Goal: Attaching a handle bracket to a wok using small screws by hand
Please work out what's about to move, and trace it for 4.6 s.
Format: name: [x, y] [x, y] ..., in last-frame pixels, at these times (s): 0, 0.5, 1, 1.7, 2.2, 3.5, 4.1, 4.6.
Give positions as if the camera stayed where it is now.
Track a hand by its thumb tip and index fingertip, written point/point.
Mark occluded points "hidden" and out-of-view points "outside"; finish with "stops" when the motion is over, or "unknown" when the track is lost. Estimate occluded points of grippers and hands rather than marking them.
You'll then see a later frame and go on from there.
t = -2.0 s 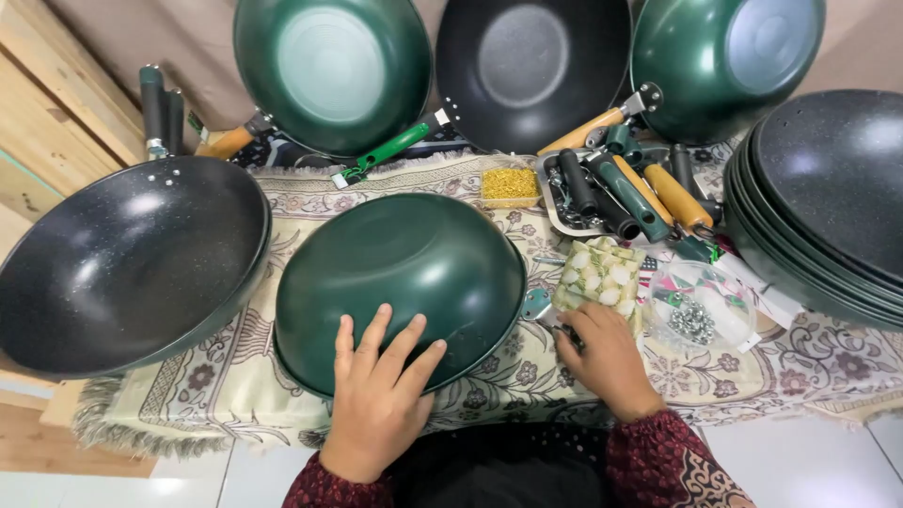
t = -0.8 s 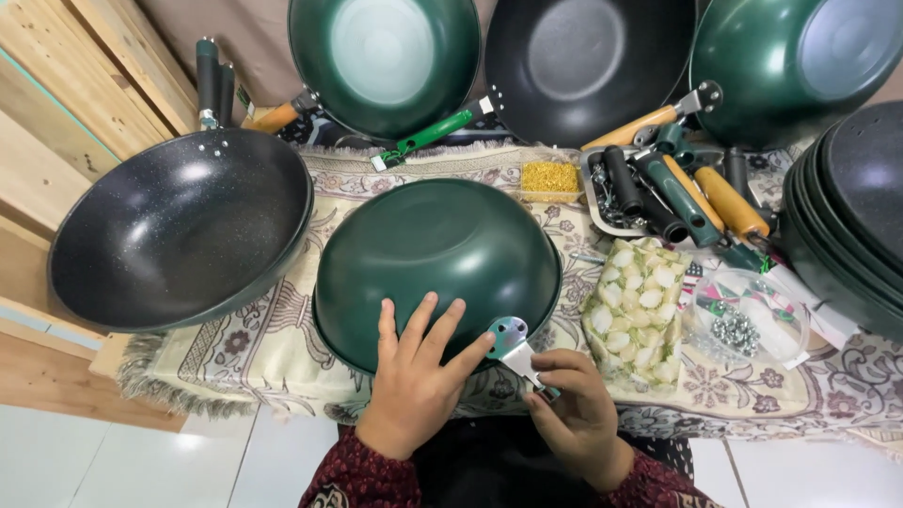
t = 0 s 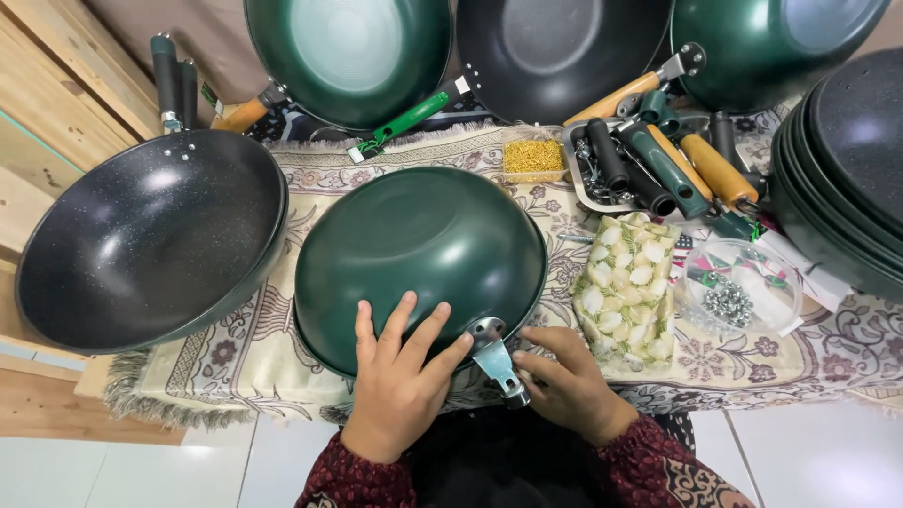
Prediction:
green wok without handle: [419, 265] [420, 269] [417, 263] [414, 248] [414, 238] [415, 253] [413, 253] [398, 234]
metal handle bracket: [495, 358] [494, 365] [489, 349] [474, 317] [479, 302] [482, 326] [482, 323] [468, 288]
left hand: [453, 352]/[470, 339] [425, 359]/[458, 339] [425, 350]/[450, 322] [417, 330]/[440, 293] [428, 304]/[452, 277] [457, 308]/[449, 285] [459, 306]/[445, 277] [448, 291]/[439, 277]
right hand: [516, 370]/[517, 356] [493, 364]/[489, 351] [490, 349]/[484, 337] [472, 312]/[467, 299] [476, 296]/[471, 285] [488, 328]/[482, 306] [482, 325]/[482, 303] [534, 279]/[536, 253]

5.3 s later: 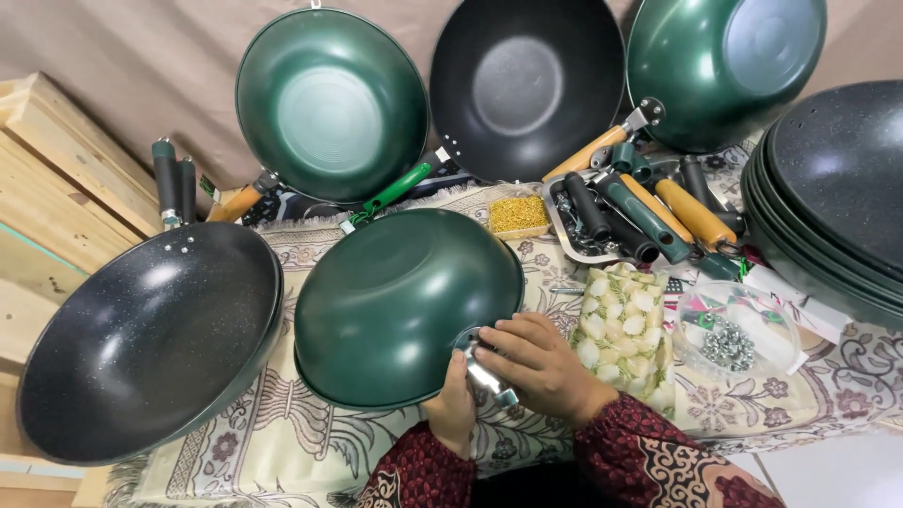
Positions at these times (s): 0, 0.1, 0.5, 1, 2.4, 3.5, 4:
right hand: [490, 365]/[478, 353] [487, 368]/[477, 355] [492, 365]/[477, 355] [493, 366]/[481, 354] [492, 366]/[481, 349] [538, 331]/[531, 306] [502, 363]/[481, 356]

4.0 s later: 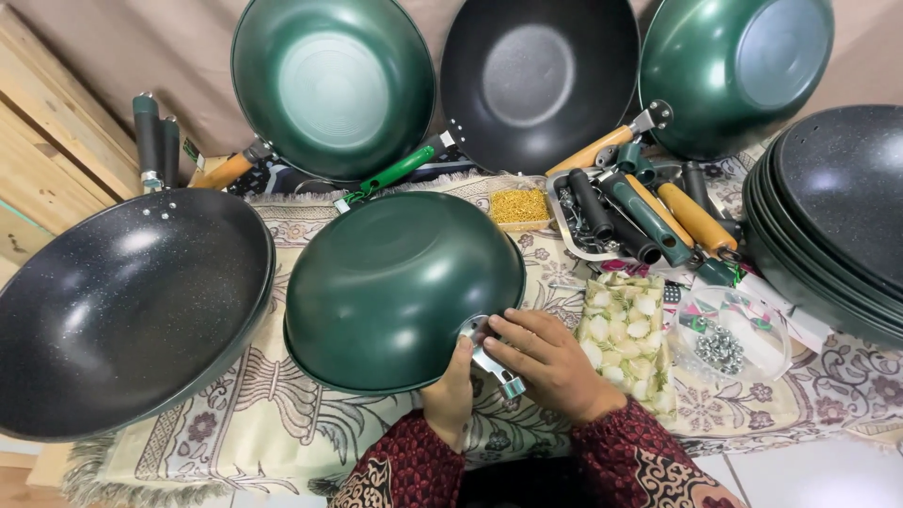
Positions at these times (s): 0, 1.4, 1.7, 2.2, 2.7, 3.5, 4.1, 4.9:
left hand: [467, 336]/[468, 316] [465, 339]/[443, 312] [474, 337]/[453, 309] [474, 335]/[456, 307] [473, 334]/[452, 305] [457, 333]/[472, 339] [469, 332]/[457, 304] [460, 340]/[460, 328]
right hand: [505, 351]/[486, 343] [500, 352]/[482, 337] [502, 345]/[483, 335] [501, 344]/[483, 337] [507, 347]/[487, 335] [517, 333]/[512, 305] [499, 338]/[488, 326] [545, 302]/[539, 284]

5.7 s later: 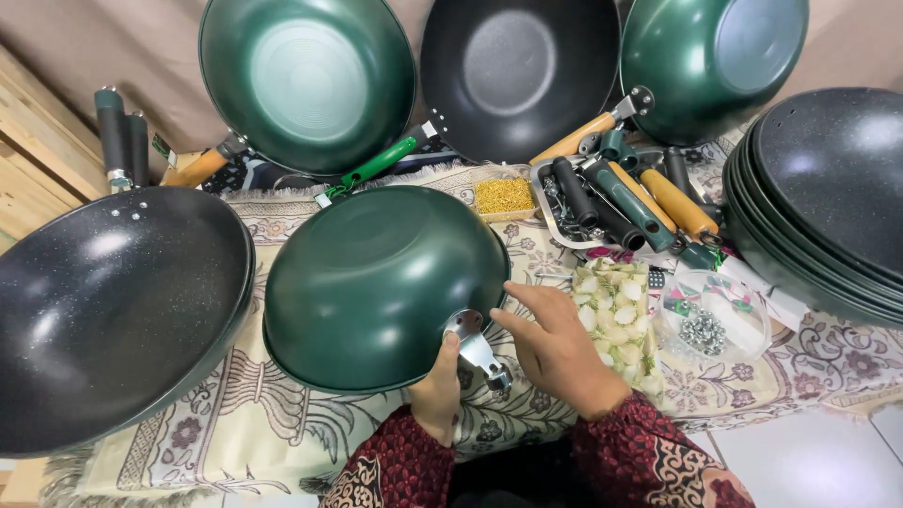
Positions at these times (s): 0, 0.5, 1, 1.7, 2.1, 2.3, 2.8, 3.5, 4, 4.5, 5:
green wok without handle: [385, 288] [386, 293] [384, 300] [374, 300] [370, 293] [361, 295] [360, 295] [360, 294] [371, 299] [384, 295] [370, 300]
metal handle bracket: [476, 347] [480, 355] [480, 361] [467, 365] [457, 365] [446, 371] [445, 369] [445, 367] [459, 362] [474, 355] [460, 359]
left hand: [453, 332]/[428, 303] [459, 341]/[436, 312] [456, 346]/[426, 318] [443, 349]/[414, 329] [430, 347]/[410, 336] [426, 352]/[445, 350] [422, 353]/[444, 356] [424, 351]/[440, 349] [438, 346]/[405, 321] [449, 340]/[440, 323] [436, 345]/[423, 338]
right hand: [523, 320]/[494, 311] [521, 360]/[497, 337] [509, 359]/[492, 335] [694, 336]/[670, 308] [713, 322]/[681, 313] [726, 320]/[681, 309] [702, 309]/[671, 306] [698, 307]/[675, 315] [691, 315]/[674, 321] [673, 322]/[666, 311] [718, 303]/[699, 298]

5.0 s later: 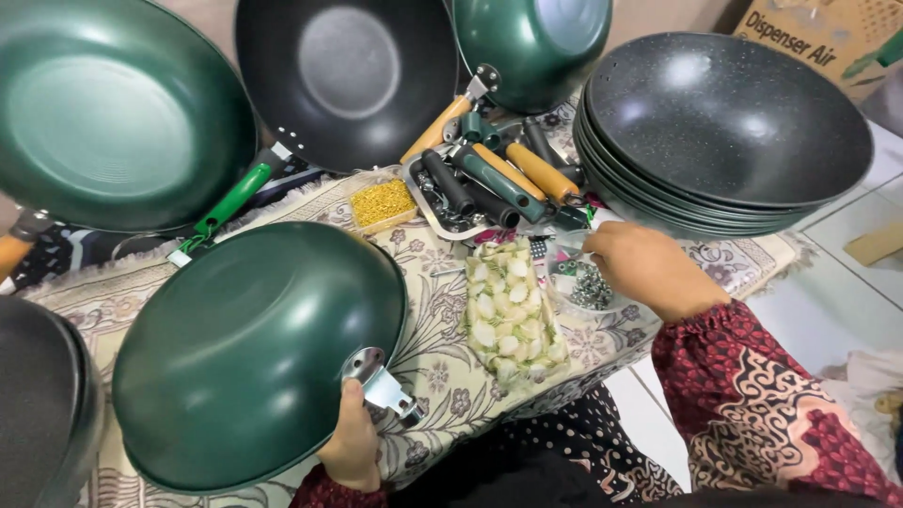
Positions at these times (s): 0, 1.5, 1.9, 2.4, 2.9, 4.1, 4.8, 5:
green wok without handle: [260, 357] [268, 361] [297, 356] stops
metal handle bracket: [380, 385] [370, 404] [383, 415] [384, 423] [381, 424] [382, 422] [374, 432] [375, 431]
small silver screw: hidden [561, 265] [429, 378] hidden hidden hidden hidden hidden
left hand: [349, 381]/[334, 376] [336, 395]/[314, 388] [368, 408]/[361, 393] [346, 411]/[335, 387] [339, 412]/[311, 390] [355, 421]/[341, 407] [333, 418]/[297, 396] [333, 419]/[305, 397]
right hand: [601, 257]/[586, 256] [565, 272]/[563, 264] [433, 378]/[430, 380] [388, 388]/[373, 376] [436, 376]/[421, 364] [479, 398]/[459, 380] [483, 420]/[459, 400] [480, 427]/[453, 405]

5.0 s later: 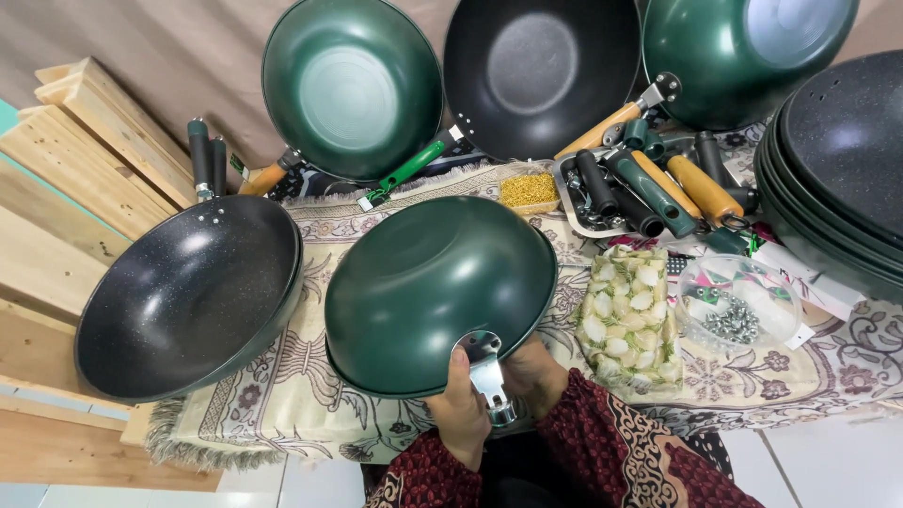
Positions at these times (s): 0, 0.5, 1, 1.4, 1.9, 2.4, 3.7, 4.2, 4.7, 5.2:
green wok without handle: [440, 295] [440, 301] [441, 307] [445, 310] [451, 310] [452, 308] [396, 250] [396, 248] [396, 241] [402, 239]
metal handle bracket: [485, 375] [490, 383] [491, 389] [499, 393] [511, 393] [518, 387] [482, 255] [489, 264] stops
left hand: [456, 351]/[438, 327] [463, 355]/[424, 332] [464, 364]/[429, 337] [477, 365]/[443, 335] [490, 369]/[472, 343] [496, 362]/[482, 330] [456, 249]/[444, 231] [468, 258]/[453, 239] [467, 257]/[451, 240] [479, 256]/[469, 240]
right hand: [578, 419]/[557, 389] [507, 369]/[482, 334] [498, 359]/[479, 343] [498, 356]/[488, 329] [507, 351]/[499, 361] [509, 346]/[501, 358] [486, 274]/[472, 247] [492, 277]/[482, 252] stops

